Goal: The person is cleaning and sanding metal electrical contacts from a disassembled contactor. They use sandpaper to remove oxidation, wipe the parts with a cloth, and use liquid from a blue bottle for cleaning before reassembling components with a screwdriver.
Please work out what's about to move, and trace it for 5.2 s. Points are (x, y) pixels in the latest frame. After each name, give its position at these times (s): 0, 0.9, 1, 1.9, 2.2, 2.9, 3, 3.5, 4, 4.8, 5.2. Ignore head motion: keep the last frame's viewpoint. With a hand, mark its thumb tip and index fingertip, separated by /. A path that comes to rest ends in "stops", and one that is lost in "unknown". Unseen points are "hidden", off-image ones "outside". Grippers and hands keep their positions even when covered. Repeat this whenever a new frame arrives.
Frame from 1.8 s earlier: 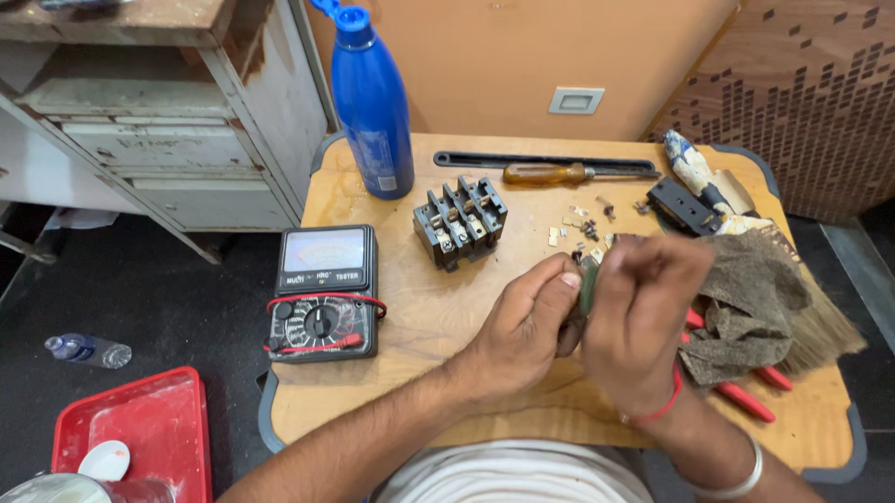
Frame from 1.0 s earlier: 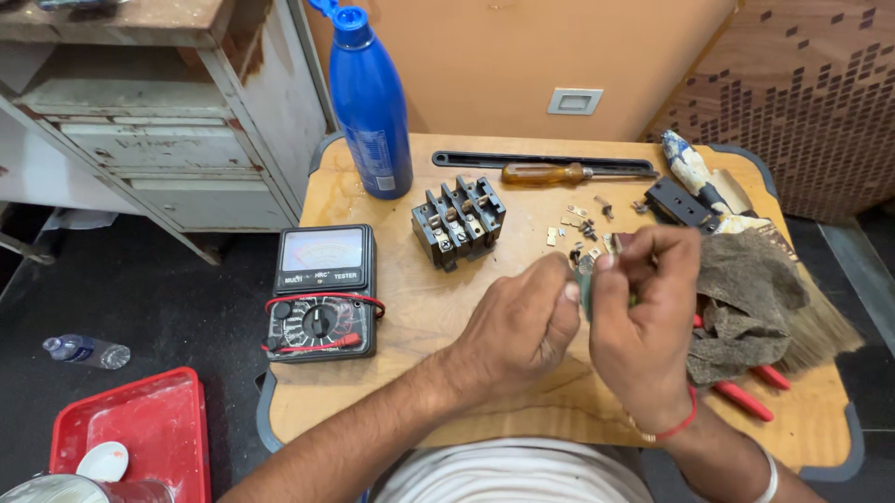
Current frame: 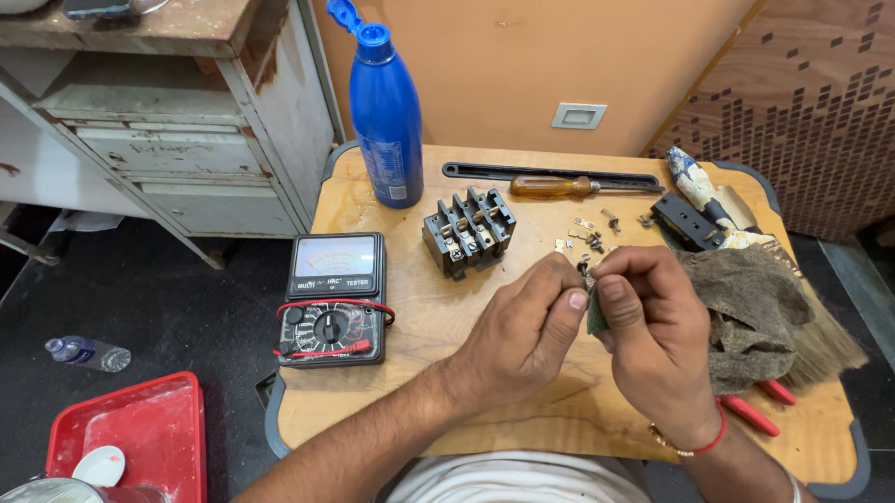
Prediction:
small green sandpaper piece: (596, 310) (598, 299) (597, 286) (589, 301) (590, 305) (597, 293) (594, 319) (591, 321) (586, 324) (591, 312) (600, 301)
small metal contact: (586, 278) (588, 286) (587, 287) (581, 289) hidden hidden hidden hidden hidden (586, 295) (589, 303)
left hand: (581, 296)/(574, 300) (583, 293)/(585, 301) (592, 305)/(589, 311) (576, 290)/(578, 288) (579, 294)/(580, 296) (579, 303)/(584, 310) (574, 298)/(582, 303) (581, 302)/(579, 298) (579, 303)/(574, 293) stops
right hand: (607, 284)/(605, 273) (620, 264)/(609, 269) (620, 255)/(616, 262) (615, 268)/(617, 280) (618, 266)/(621, 279) (613, 258)/(611, 279) (607, 265)/(607, 284) (619, 275)/(618, 284) (617, 274)/(616, 286) (621, 270)/(621, 284) (624, 271)/(618, 282)

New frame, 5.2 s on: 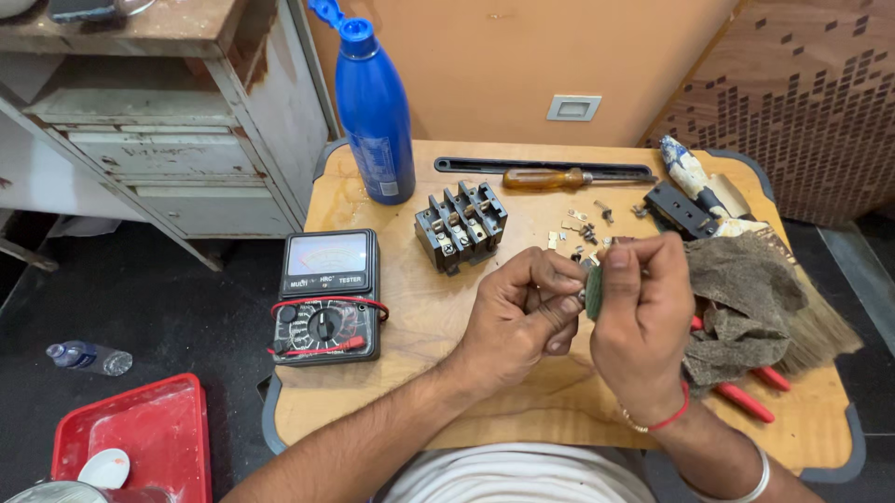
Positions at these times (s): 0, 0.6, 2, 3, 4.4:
small green sandpaper piece: (593, 292) (582, 303) (607, 263) hidden hidden
small metal contact: (582, 295) hidden (589, 298) (622, 284) hidden
grey-brown cloth: (741, 303) (741, 303) (741, 303) (686, 265) (684, 312)
left hand: (575, 298)/(564, 288) (572, 298)/(562, 293) (578, 306)/(572, 299) (604, 287)/(614, 293) (674, 323)/(644, 279)
right hand: (616, 261)/(611, 273) (609, 263)/(616, 272) (626, 221)/(634, 232) (667, 299)/(663, 264) (678, 302)/(679, 296)

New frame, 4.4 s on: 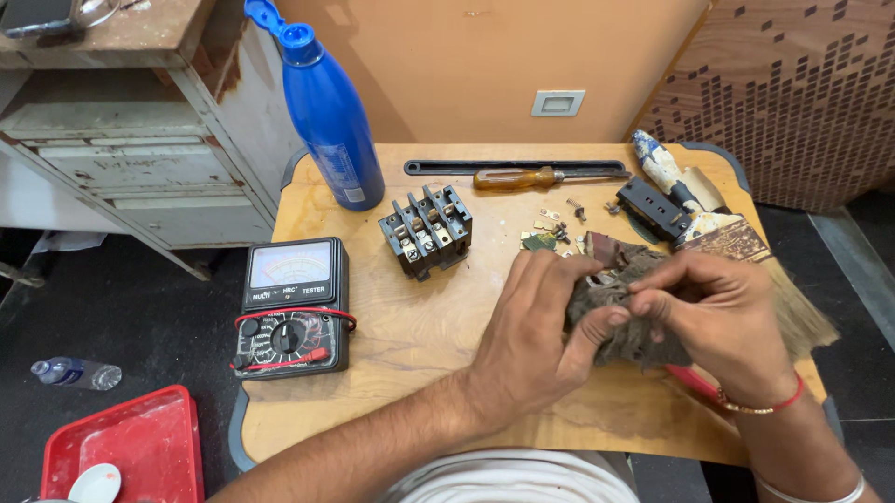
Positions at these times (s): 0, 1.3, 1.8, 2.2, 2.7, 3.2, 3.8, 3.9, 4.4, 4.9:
small metal contact: hidden hidden hidden (540, 279) (549, 298) (550, 301) hidden hidden hidden hidden
grey-brown cloth: (622, 310) (607, 308) (608, 306) (688, 321) (720, 328) stops
wide paintbrush: (716, 233) (716, 233) (716, 233) (716, 233) (716, 233) (716, 233) (732, 241) (738, 235) (729, 232) (744, 230)
long folded red sandpaper strip: (702, 187) (702, 187) (702, 187) (702, 187) (708, 180) (738, 164) (720, 198) (725, 193) (722, 171) (720, 162)
small worn red sandpaper piece: hidden hidden hidden hidden hidden hidden (712, 195) (712, 195) (712, 195) (713, 172)
black plastic contactor cover: (653, 208) (653, 208) (653, 208) (653, 208) (653, 208) (653, 208) (669, 241) (672, 238) (678, 234) (655, 231)
left hand: (617, 321)/(588, 277) (560, 311)/(565, 293) (573, 313)/(571, 290) (539, 292)/(535, 276) (544, 309)/(540, 297) (545, 312)/(541, 302) (648, 228)/(661, 203) (646, 228)/(660, 205) (657, 245)/(664, 228) (663, 226)/(666, 201)
right hand: (637, 297)/(637, 291) (590, 317)/(585, 298) (599, 308)/(590, 292) (723, 333)/(716, 327) (717, 183)/(720, 180) (762, 155)/(766, 144) (693, 250)/(698, 175) (698, 253)/(703, 174) (704, 204)/(707, 159) (712, 195)/(701, 151)

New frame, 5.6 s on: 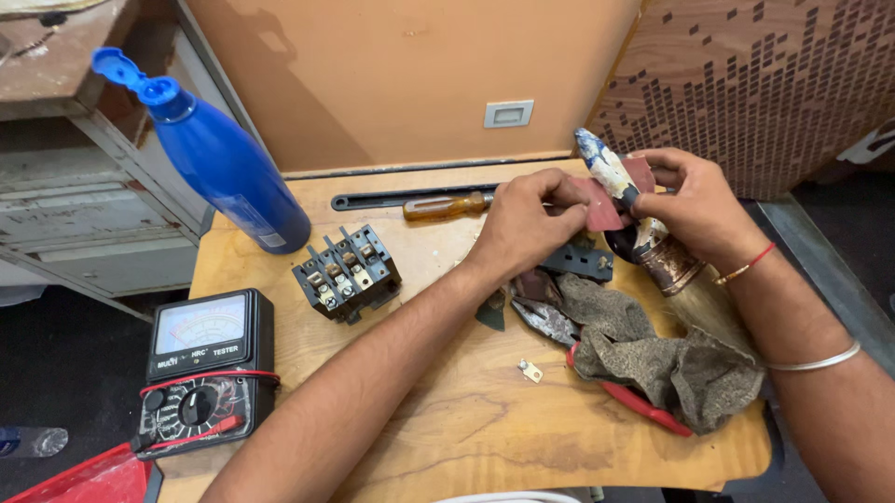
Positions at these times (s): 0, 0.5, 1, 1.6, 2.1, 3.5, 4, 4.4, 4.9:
wide paintbrush: (661, 251) (629, 262) stops
long folded red sandpaper strip: (638, 175) (605, 172) (549, 202) (515, 261) (521, 230) (573, 294) (614, 344) (597, 330) (425, 382)
small worn red sandpaper piece: (598, 204) (533, 207) (552, 234) stops
left hand: (579, 207)/(573, 204) (520, 245)/(515, 233) (496, 256)/(493, 241) (511, 233)/(502, 262) (493, 230)/(492, 262) (509, 256)/(507, 208) (580, 317)/(591, 271) (528, 312)/(527, 307) (443, 315)/(436, 323)
right hand: (636, 202)/(630, 160) (602, 193)/(611, 146) (589, 215)/(584, 213) (574, 254)/(578, 258) (579, 236)/(593, 231) (605, 234)/(646, 223) (680, 219)/(697, 270) (723, 182)/(728, 226) (547, 336)/(508, 270)

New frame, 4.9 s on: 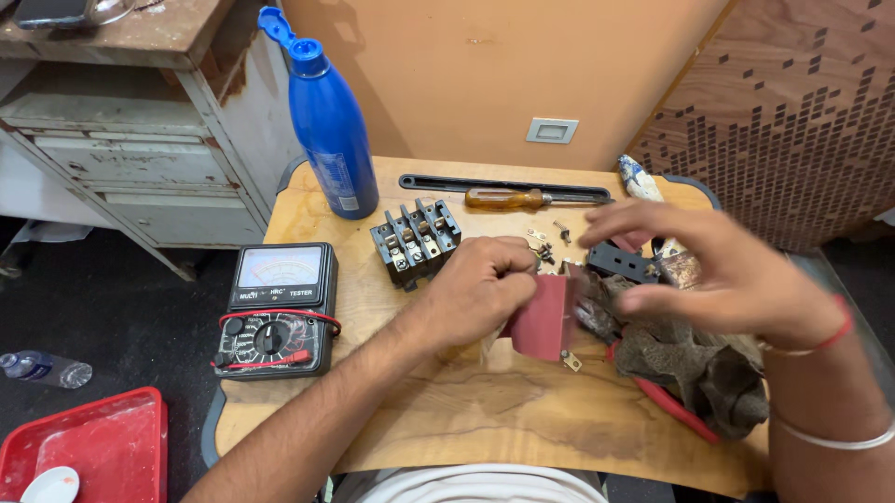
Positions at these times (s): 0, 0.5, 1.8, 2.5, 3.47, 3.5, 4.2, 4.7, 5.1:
long folded red sandpaper strip: (541, 317) (555, 318) (608, 305) (790, 199) (609, 208) (610, 208) (584, 200) stops
rectangular red sandpaper piece: hidden hidden (537, 293) (577, 244) (747, 186) (749, 187) (542, 284) (545, 273) (547, 286)
left hand: (524, 285)/(512, 293) (543, 291)/(524, 306) (551, 306)/(538, 308) (590, 249)/(578, 264) (637, 131)/(628, 161) (623, 126)/(624, 164) (467, 217)/(523, 224) (451, 224)/(499, 217) (514, 281)/(518, 263)
right hand: (626, 308)/(596, 249) (553, 296)/(549, 293) (570, 306)/(569, 304) (786, 180)/(792, 167) (731, 185)/(744, 176) (730, 187)/(744, 179) (527, 294)/(522, 258) (512, 282)/(513, 258) (519, 287)/(519, 270)

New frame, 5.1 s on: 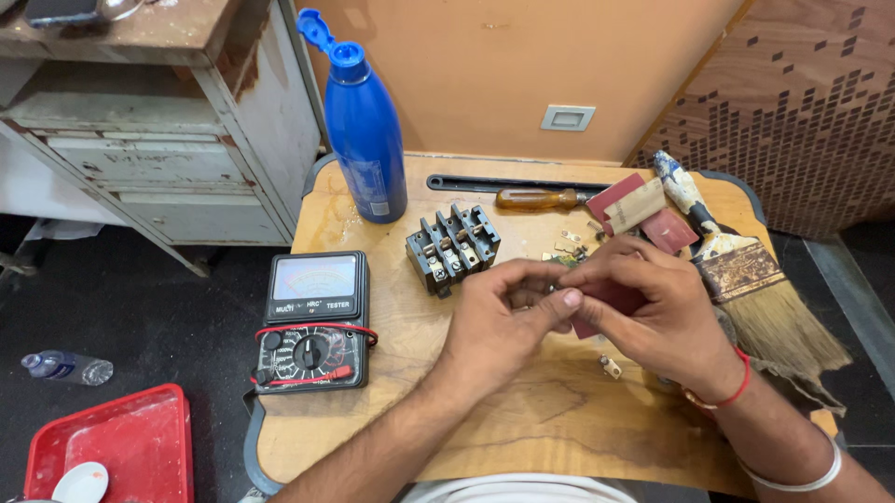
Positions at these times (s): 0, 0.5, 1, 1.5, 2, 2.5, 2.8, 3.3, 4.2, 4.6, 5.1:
rectangular red sandpaper piece: (604, 303) (609, 280) (597, 287) (630, 271) (611, 297) (602, 293) (606, 280) (593, 289) (600, 308) (622, 311) (610, 281)
left hand: (569, 298)/(569, 278) (574, 308)/(574, 276) (587, 321)/(579, 289) (585, 301)/(583, 280) (587, 309)/(585, 285) (567, 293)/(569, 282) (579, 302)/(577, 297) (578, 304)/(576, 299) (579, 303)/(580, 298) (575, 297)/(577, 293) (572, 297)/(575, 299)
right hand: (573, 304)/(572, 286) (596, 287)/(623, 234) (605, 291)/(595, 258) (636, 261)/(619, 258) (619, 285)/(604, 284) (607, 288)/(604, 266) (616, 272)/(607, 255) (612, 274)/(603, 248) (629, 280)/(615, 253) (633, 288)/(620, 260) (620, 279)/(615, 249)

